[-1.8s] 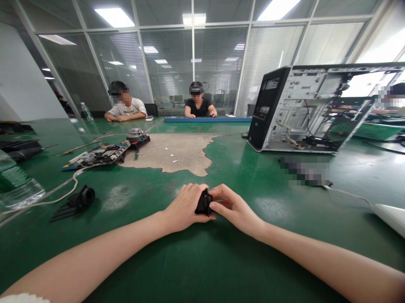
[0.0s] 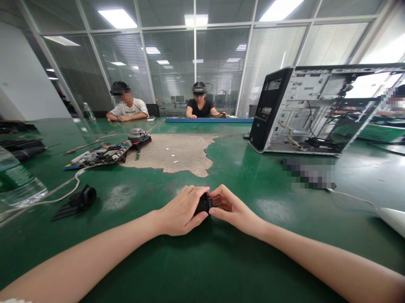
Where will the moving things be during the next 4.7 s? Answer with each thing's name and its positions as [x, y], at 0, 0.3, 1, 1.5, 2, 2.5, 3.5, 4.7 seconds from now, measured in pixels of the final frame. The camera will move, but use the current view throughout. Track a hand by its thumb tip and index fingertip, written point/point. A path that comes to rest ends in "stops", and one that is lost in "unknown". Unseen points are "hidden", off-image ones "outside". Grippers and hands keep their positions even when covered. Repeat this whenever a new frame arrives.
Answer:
black plastic mount body: [202, 205] [202, 203] [204, 197] [203, 197] [204, 195] [201, 200] stops
left hand: [206, 214]/[211, 192] [209, 220]/[214, 188] [213, 209]/[209, 187] [208, 194]/[207, 189] [210, 197]/[208, 186] [203, 215]/[206, 191] [211, 217]/[212, 183] [204, 213]/[209, 189]
right hand: [211, 210]/[212, 201] [211, 210]/[214, 200] [211, 207]/[212, 196] [211, 206]/[212, 197] [210, 206]/[212, 196] [211, 209]/[212, 198] [211, 209]/[214, 196] [209, 204]/[210, 193]

